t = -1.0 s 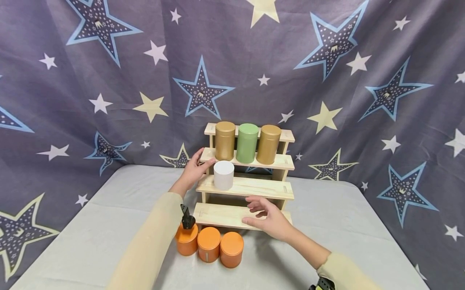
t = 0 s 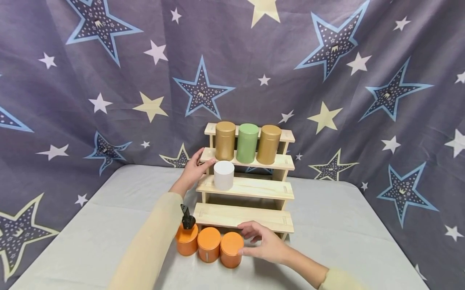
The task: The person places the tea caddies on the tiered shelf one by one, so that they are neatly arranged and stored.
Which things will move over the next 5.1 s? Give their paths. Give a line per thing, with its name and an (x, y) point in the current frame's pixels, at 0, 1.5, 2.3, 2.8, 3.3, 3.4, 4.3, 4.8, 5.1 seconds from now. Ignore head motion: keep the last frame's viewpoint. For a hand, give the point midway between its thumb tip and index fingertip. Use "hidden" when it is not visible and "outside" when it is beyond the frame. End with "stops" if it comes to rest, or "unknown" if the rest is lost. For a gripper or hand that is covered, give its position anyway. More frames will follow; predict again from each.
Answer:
orange tea caddy: (231, 250) (231, 250) (233, 248) (237, 245) (241, 242) (241, 242) (244, 238) (248, 233) (249, 230)
right hand: (234, 236) (226, 243) (227, 240) (231, 237) (235, 235) (236, 235) (238, 231) (242, 226) (244, 223)

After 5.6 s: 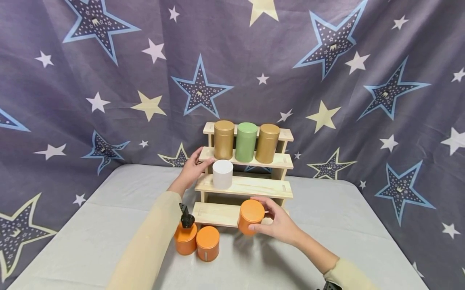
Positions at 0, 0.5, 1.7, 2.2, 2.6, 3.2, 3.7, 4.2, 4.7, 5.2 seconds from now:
orange tea caddy: (251, 217) (253, 208) (253, 190) (250, 183) (249, 179) (248, 177) (246, 176) stops
right hand: (245, 211) (247, 202) (248, 185) (244, 178) (244, 173) (243, 171) (242, 170) (241, 170) (243, 171) (248, 172)

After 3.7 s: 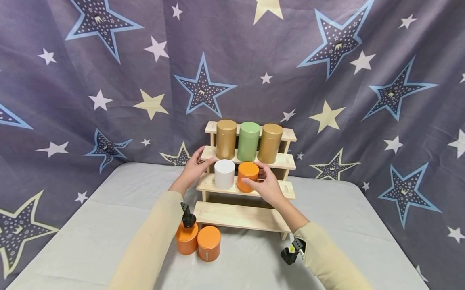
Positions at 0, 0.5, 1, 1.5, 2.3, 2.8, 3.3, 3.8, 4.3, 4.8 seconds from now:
right hand: (244, 170) (243, 170) (245, 171) (250, 172) (254, 185) (245, 201) (236, 216) (225, 228) (216, 234) (208, 237)

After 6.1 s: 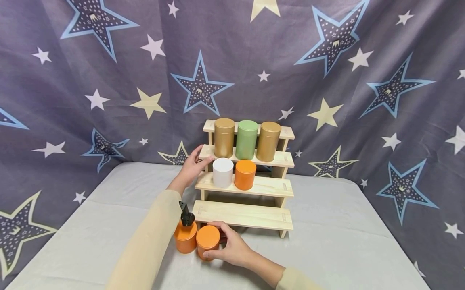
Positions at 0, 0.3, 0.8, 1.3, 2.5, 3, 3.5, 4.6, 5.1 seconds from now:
orange tea caddy: (208, 242) (209, 242) (214, 240) (220, 237) (249, 217) (263, 202) (271, 192) (270, 179) (267, 177)
right hand: (202, 236) (203, 236) (207, 234) (213, 231) (242, 211) (258, 197) (265, 187) (264, 173) (263, 171)

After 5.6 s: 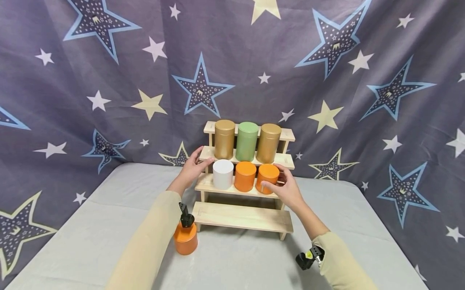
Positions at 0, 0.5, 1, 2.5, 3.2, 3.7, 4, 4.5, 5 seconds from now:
right hand: (264, 172) (281, 170) (283, 163) (277, 163) stops

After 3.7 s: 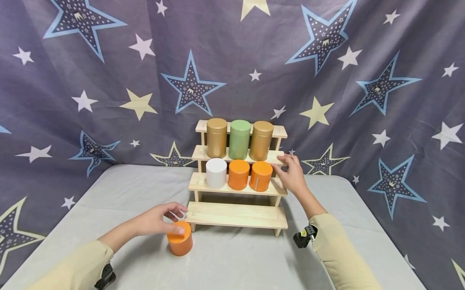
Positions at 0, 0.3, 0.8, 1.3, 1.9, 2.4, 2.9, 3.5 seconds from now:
orange tea caddy: (179, 238) (179, 238) (179, 238) (182, 234) (190, 224) (198, 216) (209, 210) (213, 206)
left hand: (181, 221) (179, 230) (178, 234) (181, 229) (189, 217) (198, 209) (208, 204) (213, 201)

